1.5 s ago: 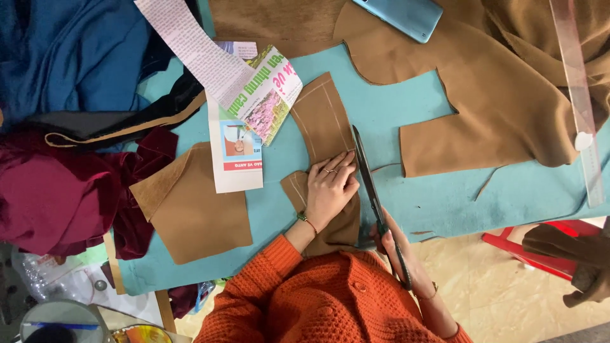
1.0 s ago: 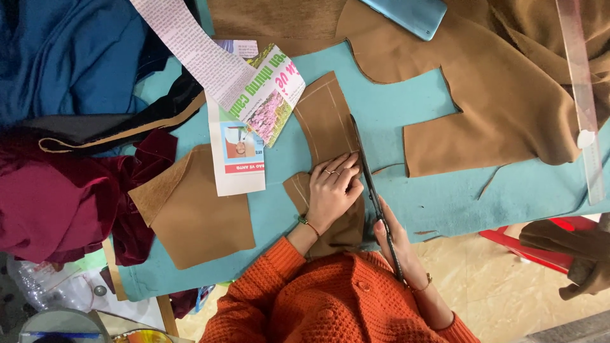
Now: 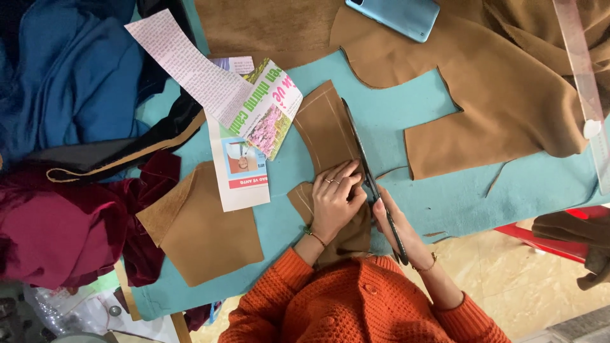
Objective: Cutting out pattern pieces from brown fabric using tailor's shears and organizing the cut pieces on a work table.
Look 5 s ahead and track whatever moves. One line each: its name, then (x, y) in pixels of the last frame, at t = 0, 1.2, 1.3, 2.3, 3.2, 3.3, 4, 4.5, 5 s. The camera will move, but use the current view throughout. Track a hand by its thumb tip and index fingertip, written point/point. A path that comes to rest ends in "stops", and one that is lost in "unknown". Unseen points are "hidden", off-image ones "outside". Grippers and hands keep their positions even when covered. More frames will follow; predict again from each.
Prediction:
black tailor's shears: (373, 187) (370, 171) (370, 171) (516, 148) outside outside outside stops
chalk-marked brown fabric piece: (337, 162) (337, 160) (337, 160) (333, 163) (339, 192) (337, 191) (338, 187) (334, 175) (339, 166)
left hand: (355, 185)/(359, 178) (354, 183)/(360, 177) (354, 183)/(359, 178) (361, 178)/(357, 182) (334, 270)/(297, 276) (333, 273)/(308, 276) (326, 265)/(318, 246) (295, 258)/(306, 239) (271, 246)/(276, 231)
right hand: (374, 200)/(366, 183) (373, 179)/(363, 185) (372, 176)/(363, 184) (513, 169)/(501, 169) (602, 82)/outside (605, 78)/outside (467, 109)/(471, 85) (327, 120)/(335, 98) (388, 120)/(392, 100)

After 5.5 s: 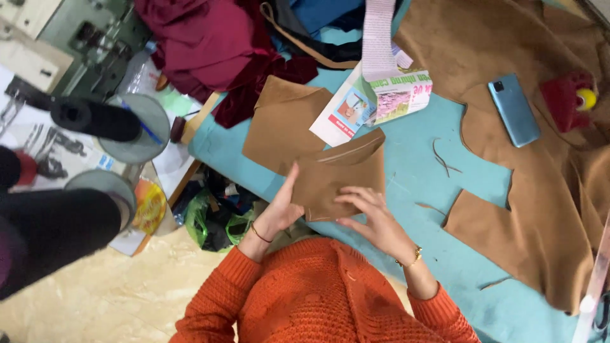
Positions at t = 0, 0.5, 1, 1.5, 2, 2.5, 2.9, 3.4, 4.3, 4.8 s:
chalk-marked brown fabric piece: (343, 176) (253, 112) stops
thin brown fabric scraps: (443, 160) (443, 158) (427, 197) (490, 275) (482, 275) (424, 273) (340, 254) (221, 184) hidden hidden
clear plastic ruler: (599, 276) (599, 276) (599, 276) (599, 276) (599, 276) (599, 276) (599, 276) (599, 276) (599, 276) outside
white tailor's chalk: (587, 304) (587, 304) (587, 304) (587, 304) (587, 304) (587, 304) (587, 304) (587, 304) (587, 304) (601, 309)
left hand: (320, 151)/(315, 161) (239, 105)/(218, 84) (343, 183)/(341, 161) (417, 290)/(429, 278) (423, 281)/(420, 282) (423, 264)/(430, 259) (329, 244)/(336, 240) (211, 188)/(215, 192) (418, 268)/(426, 258) (473, 243)/(466, 220)
right hand: (340, 223)/(336, 200) (442, 169)/(454, 163) (427, 210)/(434, 211) (489, 282)/(498, 278) (486, 285)/(492, 284) (438, 290)/(444, 286) (413, 290)/(413, 281) (371, 296)/(372, 285) (543, 334)/(555, 336) (580, 298)/(602, 305)

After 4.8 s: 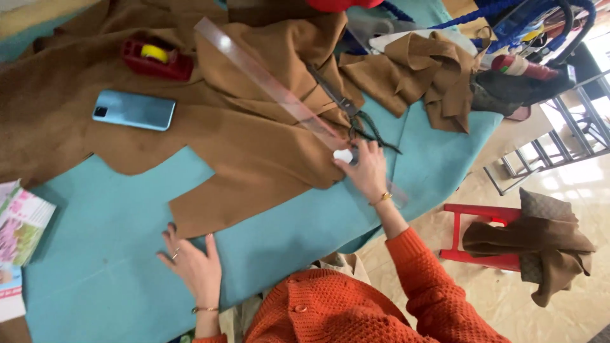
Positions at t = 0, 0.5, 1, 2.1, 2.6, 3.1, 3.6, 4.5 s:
clear plastic ruler: (295, 107) (375, 92) (372, 143) stops
white tailor's chalk: (343, 155) (393, 128) (434, 107) (445, 130) stops
magazine paper pattern pieces: (17, 233) (17, 233) (17, 233) (17, 233) (17, 233) (52, 208) (51, 181) outside
left hand: (207, 234)/(179, 229) (204, 229)/(174, 221) (204, 227)/(173, 220) (147, 263)/(112, 262) (10, 251)/outside (35, 204)/outside (36, 189)/(39, 183) (41, 191)/(49, 182)
right hand: (335, 160)/(354, 144) (386, 130)/(388, 131) (442, 105)/(440, 111) (298, 159)/(301, 142) (168, 198)/(161, 179) (173, 194)/(173, 176) (85, 200)/(104, 173) outside

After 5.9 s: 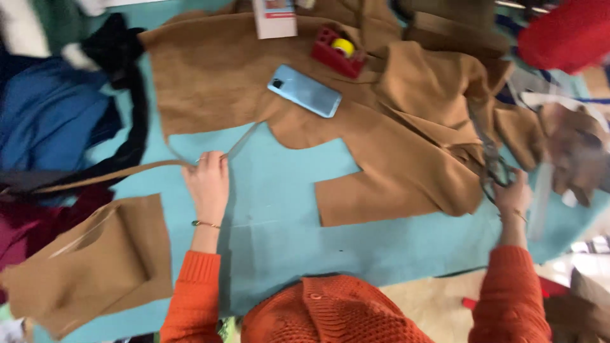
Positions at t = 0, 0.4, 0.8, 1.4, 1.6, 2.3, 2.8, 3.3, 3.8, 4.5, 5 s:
black tailor's shears: (489, 151) (496, 171) (323, 182) (300, 170) (296, 192) (250, 157) (250, 145) (260, 158) (320, 224) (324, 231) (325, 237)
long brown fabric strip: (162, 164) (150, 176) (158, 188) (144, 190) (139, 187) (135, 182) (133, 183) (134, 183) (213, 222) (137, 318) hidden
left hand: (220, 158)/(222, 160) (216, 162)/(220, 169) (222, 167)/(227, 174) (201, 168)/(203, 173) (185, 151)/(164, 152) (182, 155)/(177, 156) (179, 155)/(176, 156) (185, 164)/(182, 167) (243, 230)/(244, 235) (140, 338)/(134, 339) outside
right hand: (492, 178)/(512, 168) (471, 188)/(485, 177) (345, 189)/(343, 213) (306, 160)/(298, 190) (307, 183)/(305, 218) (246, 156)/(263, 172) (240, 148)/(254, 151) (255, 162)/(259, 163) (330, 229)/(335, 238) (325, 242)/(320, 236) (324, 249)/(320, 226)

